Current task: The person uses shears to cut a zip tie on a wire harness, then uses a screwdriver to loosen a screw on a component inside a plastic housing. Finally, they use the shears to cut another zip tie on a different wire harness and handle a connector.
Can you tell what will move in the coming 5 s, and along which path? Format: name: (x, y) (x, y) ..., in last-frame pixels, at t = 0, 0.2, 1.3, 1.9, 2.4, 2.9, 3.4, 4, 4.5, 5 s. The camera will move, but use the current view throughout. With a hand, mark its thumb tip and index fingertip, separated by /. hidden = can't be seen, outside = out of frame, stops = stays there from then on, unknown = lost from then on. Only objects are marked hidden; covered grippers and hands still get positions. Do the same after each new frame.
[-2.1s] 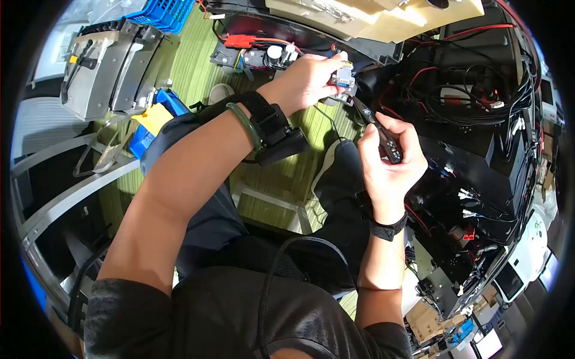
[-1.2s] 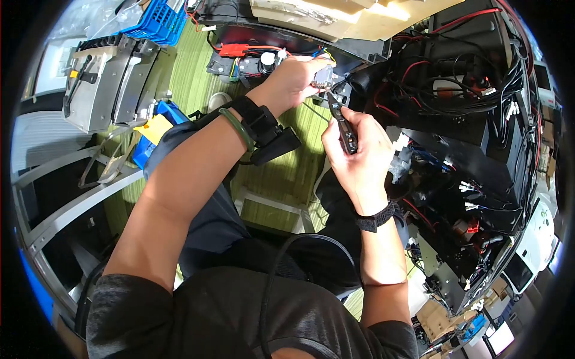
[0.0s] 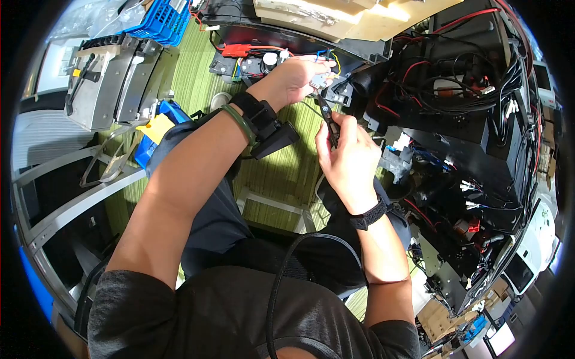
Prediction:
black pen-style screwdriver: (328, 118) (328, 117) hidden (336, 121) stops
left hand: (327, 61)/(332, 62) (329, 63)/(334, 64) (329, 69)/(335, 67) (335, 69)/(335, 70) stops

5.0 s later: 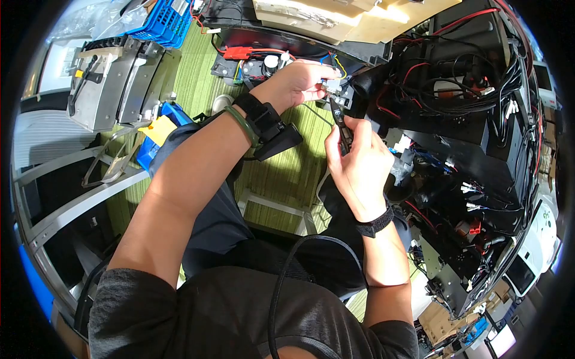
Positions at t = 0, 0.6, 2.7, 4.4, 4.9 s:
black pen-style screwdriver: (340, 124) (340, 124) hidden (377, 94) (377, 94)
left hand: (337, 71)/(337, 72) (336, 71)/(338, 73) (332, 75)/(335, 72) (330, 80)/(335, 75) (331, 80)/(336, 75)

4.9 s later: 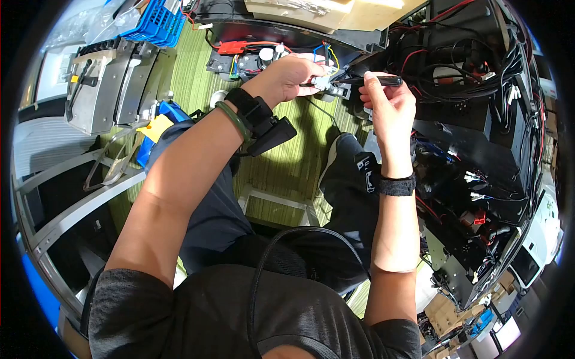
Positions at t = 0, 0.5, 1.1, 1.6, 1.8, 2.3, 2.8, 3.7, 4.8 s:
black pen-style screwdriver: (375, 81) (376, 81) (375, 82) (374, 81) (374, 82) (372, 85) (366, 93) (353, 111) (331, 110)
small gray connector with colored wires: (322, 83) (324, 84) (325, 84) (326, 85) (325, 85) (328, 85) (328, 84) (335, 84) (335, 84)
left hand: (326, 69)/(331, 64) (330, 69)/(333, 66) (333, 70)/(333, 68) (333, 71)/(334, 68) (334, 71)/(334, 68) (334, 70)/(335, 69) (334, 70)/(336, 70) (336, 77)/(338, 74) (336, 71)/(337, 69)

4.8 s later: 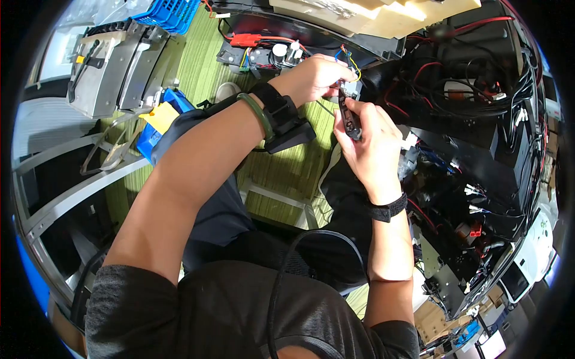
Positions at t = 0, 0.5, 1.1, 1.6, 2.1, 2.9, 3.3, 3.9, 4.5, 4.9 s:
black pen-style screwdriver: (349, 115) (347, 118) (350, 124) (348, 121) (348, 120) (339, 127) (339, 130) (342, 124) (345, 118) (344, 119)
right hand: (336, 117)/(351, 106) (335, 123)/(349, 110) (339, 124)/(352, 114) (340, 125)/(353, 113) (343, 123)/(354, 111) (336, 129)/(351, 119) (342, 129)/(350, 126) (338, 124)/(350, 118) (336, 130)/(351, 115) (335, 132)/(351, 115)

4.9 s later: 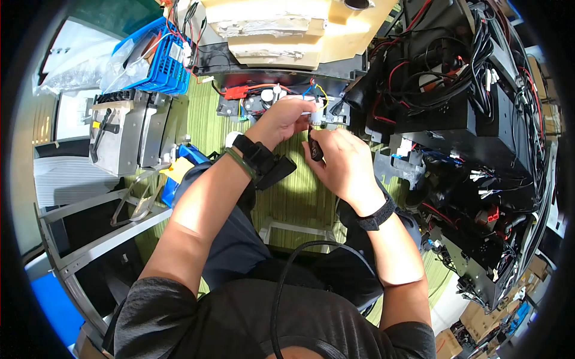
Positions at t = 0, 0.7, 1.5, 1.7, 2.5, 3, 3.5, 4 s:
black pen-style screwdriver: (314, 146) (315, 145) (317, 143) (317, 144) (318, 144) (325, 140) (385, 115) (397, 113)
small gray connector with colored wires: (316, 117) (317, 119) (318, 119) (318, 119) (318, 119) (319, 122) (322, 132) (320, 130)
left hand: (316, 106)/(318, 104) (316, 107)/(316, 104) (316, 108)/(317, 105) (318, 107)/(319, 106) (319, 106)/(320, 105) (318, 113)/(320, 110) (325, 142)/(327, 136) (318, 135)/(319, 128)
right hand: (311, 159)/(317, 142) (311, 147)/(317, 137) (312, 153)/(321, 140) (312, 154)/(321, 140) (313, 146)/(320, 136) (319, 143)/(328, 134) (370, 109)/(379, 109) (384, 106)/(393, 107)

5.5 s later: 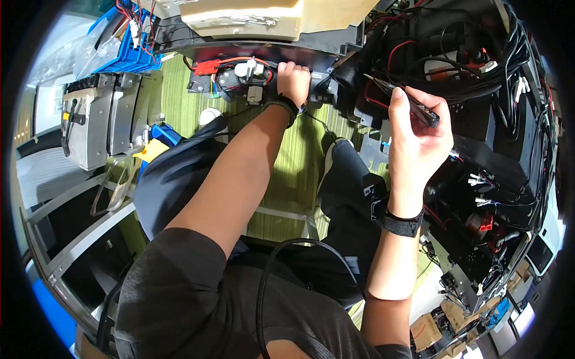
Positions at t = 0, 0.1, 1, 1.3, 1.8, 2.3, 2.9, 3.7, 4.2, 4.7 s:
black pen-style screwdriver: (411, 103) (410, 103) (347, 90) (341, 91) stops
left hand: (306, 76)/(303, 76) (307, 76)/(303, 76) (290, 87)/(289, 81) (289, 87)/(287, 82) (289, 87)/(287, 83) (290, 88)/(287, 85) (289, 88)/(288, 83) stops
right hand: (395, 92)/(405, 92) (394, 91)/(405, 93) (334, 90)/(339, 85) (328, 91)/(333, 87) stops

